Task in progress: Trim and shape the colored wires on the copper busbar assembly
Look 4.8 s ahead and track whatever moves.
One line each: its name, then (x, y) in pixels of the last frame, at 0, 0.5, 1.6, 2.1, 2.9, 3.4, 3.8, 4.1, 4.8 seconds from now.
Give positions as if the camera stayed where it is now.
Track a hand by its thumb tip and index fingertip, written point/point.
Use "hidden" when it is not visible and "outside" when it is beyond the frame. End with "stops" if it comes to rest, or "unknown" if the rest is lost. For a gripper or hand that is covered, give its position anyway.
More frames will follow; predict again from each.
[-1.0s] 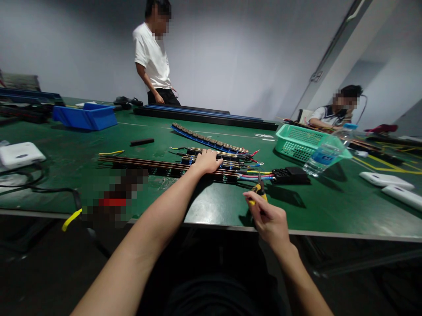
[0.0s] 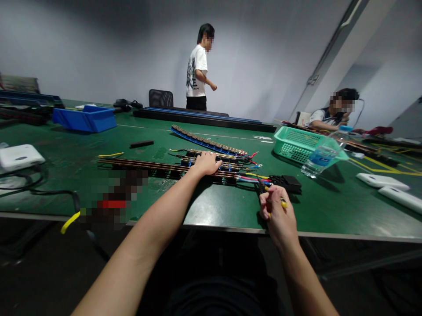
right hand: (277, 186)/(269, 191) (275, 186)/(267, 188) (281, 186)/(270, 189) (274, 188)/(268, 190) (270, 189)/(267, 189) (269, 190)/(266, 190) (263, 193)/(264, 189) (262, 192)/(265, 190) (274, 186)/(271, 189)

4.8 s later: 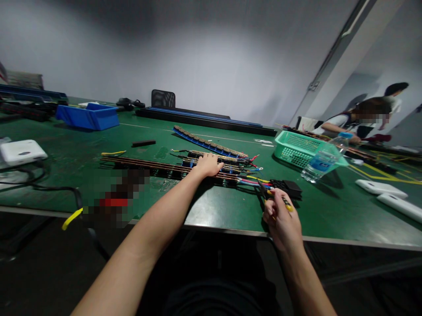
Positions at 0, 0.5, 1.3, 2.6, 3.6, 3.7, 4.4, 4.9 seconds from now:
right hand: (275, 189)/(271, 192) (256, 198)/(256, 193) (262, 194)/(259, 195) (277, 192)/(270, 195) (271, 192)/(268, 194) (269, 194)/(267, 194) (260, 201)/(260, 195) (260, 201)/(260, 195)

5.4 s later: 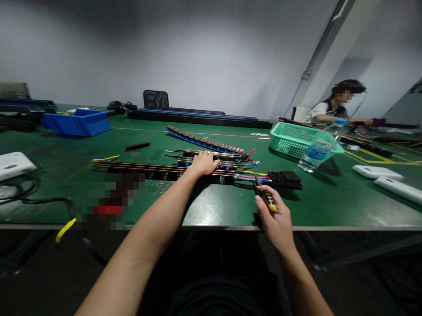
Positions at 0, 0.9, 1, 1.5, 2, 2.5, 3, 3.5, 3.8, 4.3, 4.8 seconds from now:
yellow-handled pliers: (263, 192) (265, 192) (266, 190) (266, 190) (251, 200) (239, 188) (229, 192) (233, 194) (232, 194) (240, 190) (239, 188)
right hand: (256, 197)/(257, 190) (259, 192)/(261, 188) (266, 188)/(268, 189) (276, 187)/(268, 189) (260, 207)/(251, 197) (246, 187)/(236, 184) (220, 199)/(220, 199) (227, 198)/(226, 202) (224, 199)/(224, 203) (247, 184)/(241, 191) (248, 184)/(243, 190)

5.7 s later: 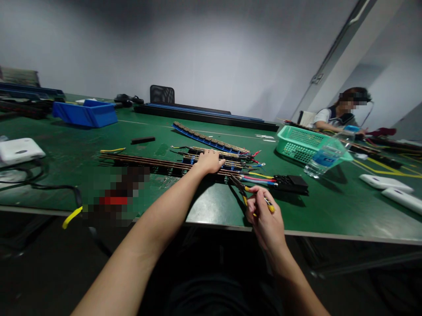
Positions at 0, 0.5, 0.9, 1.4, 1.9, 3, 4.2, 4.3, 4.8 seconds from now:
yellow-handled pliers: (246, 190) (247, 189) (247, 190) (250, 195) (243, 192) (233, 188) (269, 191) (261, 193) (269, 191)
right hand: (257, 187)/(250, 191) (264, 185)/(256, 190) (272, 183)/(259, 189) (262, 199)/(253, 198) (251, 191)/(242, 192) (229, 195)/(225, 196) (263, 195)/(259, 192) (254, 200)/(251, 196) (270, 190)/(268, 196)

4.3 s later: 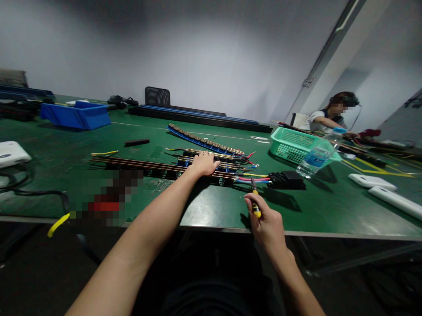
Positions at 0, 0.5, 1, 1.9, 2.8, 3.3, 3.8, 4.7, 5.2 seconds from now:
yellow-handled pliers: (255, 195) (262, 193) (258, 200) (246, 178) (256, 156) (247, 157) (251, 168) (260, 194) (251, 194)
right hand: (248, 202)/(245, 198) (262, 192)/(261, 198) (257, 208)/(255, 202) (236, 180)/(236, 182) (260, 139)/(254, 147) (241, 154)/(242, 159) unknown

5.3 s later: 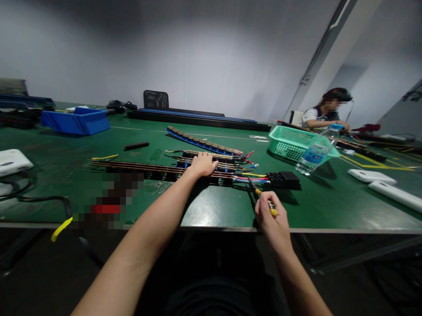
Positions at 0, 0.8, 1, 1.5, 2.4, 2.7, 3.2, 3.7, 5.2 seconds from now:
yellow-handled pliers: (259, 193) (262, 186) (260, 182) (255, 179) (261, 181) (253, 179) (255, 182) stops
right hand: (258, 194)/(258, 203) (273, 185)/(265, 184) (268, 182)/(261, 181) (251, 178)/(248, 179) (269, 178)/(262, 175) (253, 177)/(250, 176) (259, 180)/(253, 178) (260, 180)/(255, 178) (260, 183)/(258, 184)

